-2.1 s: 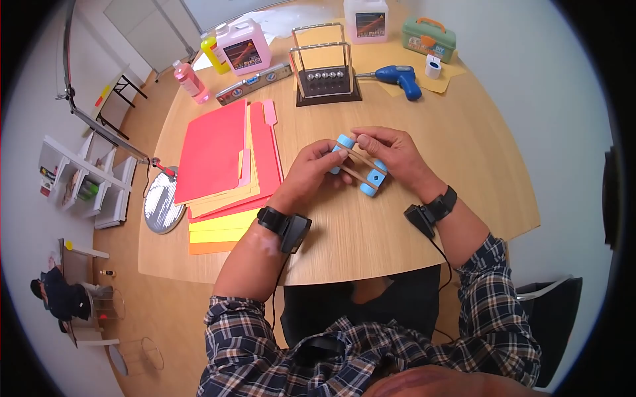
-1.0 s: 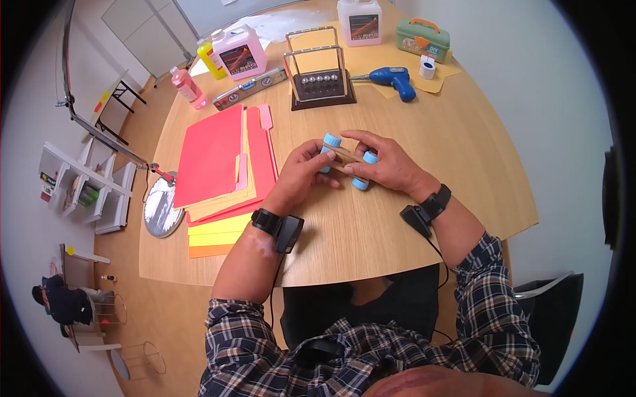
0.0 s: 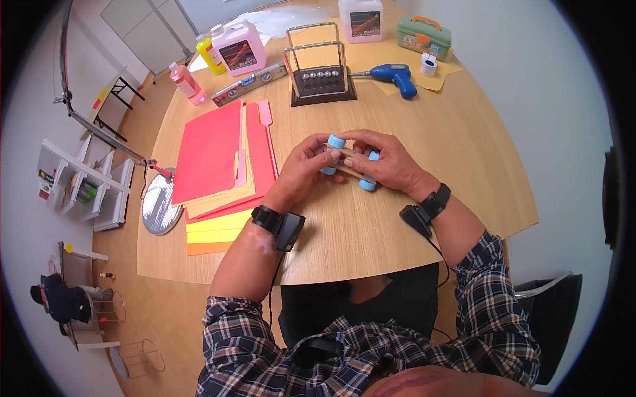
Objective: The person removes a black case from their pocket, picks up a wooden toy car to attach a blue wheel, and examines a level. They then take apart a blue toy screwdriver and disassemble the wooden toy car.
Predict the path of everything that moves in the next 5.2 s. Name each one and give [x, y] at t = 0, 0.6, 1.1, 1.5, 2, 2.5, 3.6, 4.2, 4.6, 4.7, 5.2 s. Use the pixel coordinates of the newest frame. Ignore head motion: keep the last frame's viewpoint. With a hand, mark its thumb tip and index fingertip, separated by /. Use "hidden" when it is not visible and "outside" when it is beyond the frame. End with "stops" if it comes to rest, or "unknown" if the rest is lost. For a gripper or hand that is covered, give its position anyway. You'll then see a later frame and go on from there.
wooden toy car with blue wheels: [351, 163] [351, 165] [351, 167] [350, 168] [350, 169] [349, 167] [352, 166] [348, 166] [334, 170] [327, 170] [320, 173]
left hand: [335, 148]/[340, 143] [329, 141]/[339, 141] [328, 142]/[341, 144] [325, 138]/[340, 144] [330, 140]/[339, 141] [331, 143]/[336, 139] [335, 147]/[342, 144] [321, 140]/[337, 148] [325, 135]/[351, 143] [326, 137]/[352, 148] [332, 150]/[348, 161]
right hand: [349, 163]/[339, 138] [349, 163]/[339, 140] [351, 165]/[339, 144] [351, 165]/[339, 145] [351, 166]/[340, 145] [351, 165]/[340, 139] [346, 163]/[338, 139] [360, 141]/[343, 136] [352, 153]/[344, 135] [352, 154]/[343, 137] [351, 161]/[344, 147]

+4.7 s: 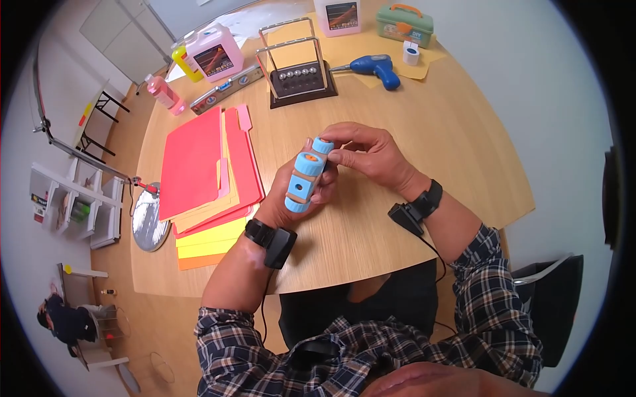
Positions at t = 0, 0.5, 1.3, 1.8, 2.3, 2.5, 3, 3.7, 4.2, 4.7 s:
wooden toy car with blue wheels: [309, 174] [301, 178] [315, 182] [323, 167] [312, 161] [315, 156] [328, 152] [338, 151] [325, 139] [326, 138]
left hand: [305, 139]/[333, 148] [312, 153]/[330, 162] [302, 134]/[325, 152] [294, 135]/[310, 144] [279, 134]/[291, 137] [280, 135]/[294, 138] [292, 148]/[290, 138] [328, 178]/[308, 135] [329, 171]/[300, 130] [317, 164]/[302, 134]
right hand: [333, 156]/[322, 138] [332, 163]/[324, 149] [330, 160]/[323, 147] [336, 139]/[328, 133] [329, 160]/[326, 135] [332, 161]/[329, 138] [350, 130]/[351, 126] [364, 122]/[364, 121] stops

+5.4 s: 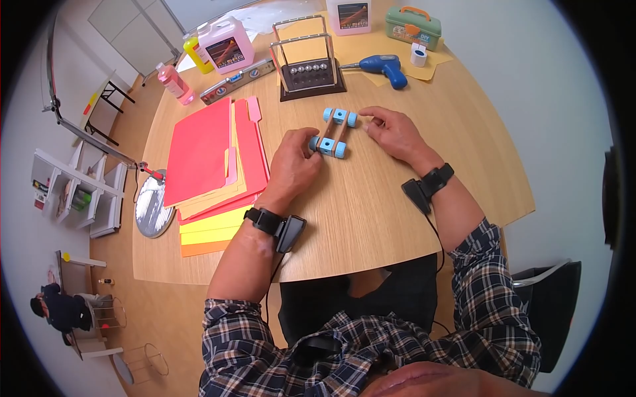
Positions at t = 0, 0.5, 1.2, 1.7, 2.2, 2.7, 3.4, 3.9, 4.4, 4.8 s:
wooden toy car with blue wheels: [334, 132] [332, 133] [335, 136] [337, 135] [342, 137] [343, 139] [344, 142] [348, 146] [351, 150] [342, 132]
left hand: [317, 152]/[315, 131] [304, 143]/[304, 123] [305, 139]/[308, 130] [307, 144]/[311, 139] [322, 154]/[323, 134] [336, 164]/[332, 151] [326, 158]/[324, 138] [330, 171]/[325, 146] [333, 169]/[333, 141] [339, 176]/[330, 141]
right hand: [368, 127]/[363, 115] [366, 129]/[361, 120] [396, 88]/[403, 86] [400, 89]/[402, 90] [398, 90]/[399, 90] [397, 91]/[397, 92] stops

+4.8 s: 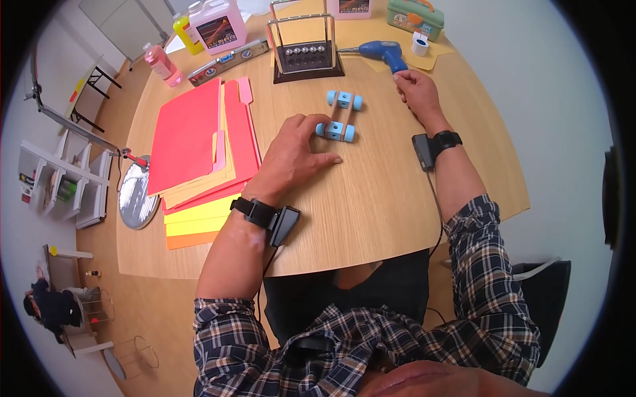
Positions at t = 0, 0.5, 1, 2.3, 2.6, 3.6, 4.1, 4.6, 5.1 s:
wooden toy car with blue wheels: [340, 115] [337, 115] [331, 115] [339, 120] [336, 117] [345, 127] stops
left hand: [336, 160]/[328, 124] [330, 148]/[324, 120] [321, 140]/[317, 121] [319, 138]/[316, 118] [320, 140]/[315, 121] [314, 134]/[317, 115] [318, 138]/[323, 116] [342, 149]/[339, 122] [342, 160]/[340, 132]

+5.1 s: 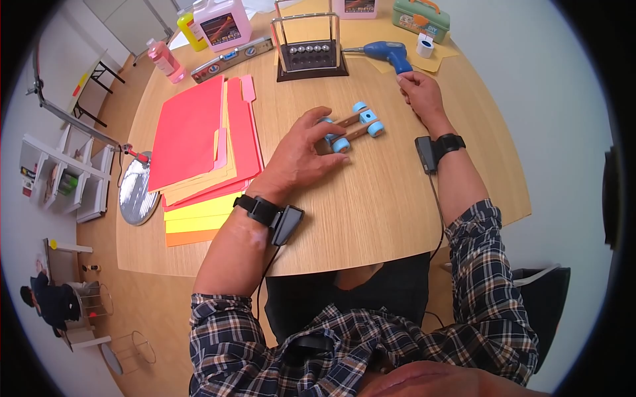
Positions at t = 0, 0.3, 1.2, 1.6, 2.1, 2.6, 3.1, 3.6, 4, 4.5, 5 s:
wooden toy car with blue wheels: [351, 126] [350, 126] [335, 137] [326, 129] [317, 116] [318, 116] [313, 119] [309, 115] [310, 111] [309, 112] [304, 110]
blue toy electric screwdriver: [389, 52] [389, 52] [389, 52] [389, 52] [389, 52] [389, 52] [396, 51] [406, 50] [374, 74] [357, 83] [362, 81]
left hand: [344, 161]/[343, 132] [343, 160]/[341, 134] [334, 153]/[323, 144] [328, 145]/[324, 133] [323, 134]/[315, 115] [323, 133]/[317, 112] [318, 136]/[313, 115] [313, 131]/[308, 114] [320, 126]/[311, 112] [317, 119]/[310, 112] [319, 122]/[313, 118]
right hand: [397, 78]/[397, 80] [397, 78]/[396, 80] [397, 78]/[396, 81] [398, 78]/[397, 81] [402, 77]/[401, 79] [406, 57]/[416, 50] [403, 59]/[419, 55] [419, 65]/[419, 64] [387, 93]/[386, 76] [372, 102]/[373, 78] [369, 102]/[375, 72]

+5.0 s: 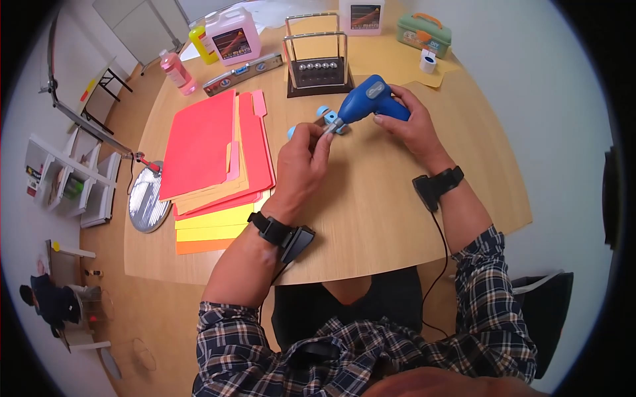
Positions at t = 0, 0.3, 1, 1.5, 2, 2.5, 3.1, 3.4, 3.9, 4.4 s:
blue toy electric screwdriver: [370, 99] [365, 110] [364, 116] [362, 118] [367, 110] [366, 112] [366, 110] [369, 110] [367, 112] [373, 114]
left hand: [329, 138]/[323, 134] [339, 146]/[336, 141] [344, 151]/[341, 138] [348, 153]/[347, 137] [342, 152]/[344, 147] [341, 149]/[344, 153] [341, 144]/[348, 148] [342, 145]/[345, 145] [342, 143]/[343, 150] [341, 143]/[350, 155]
right hand: [377, 119]/[381, 89] [373, 128]/[377, 97] [371, 134]/[375, 103] [370, 136]/[373, 104] [374, 128]/[381, 95] [372, 130]/[378, 93] [373, 128]/[377, 87] [372, 129]/[378, 86] [372, 132]/[378, 93] [377, 134]/[382, 95]

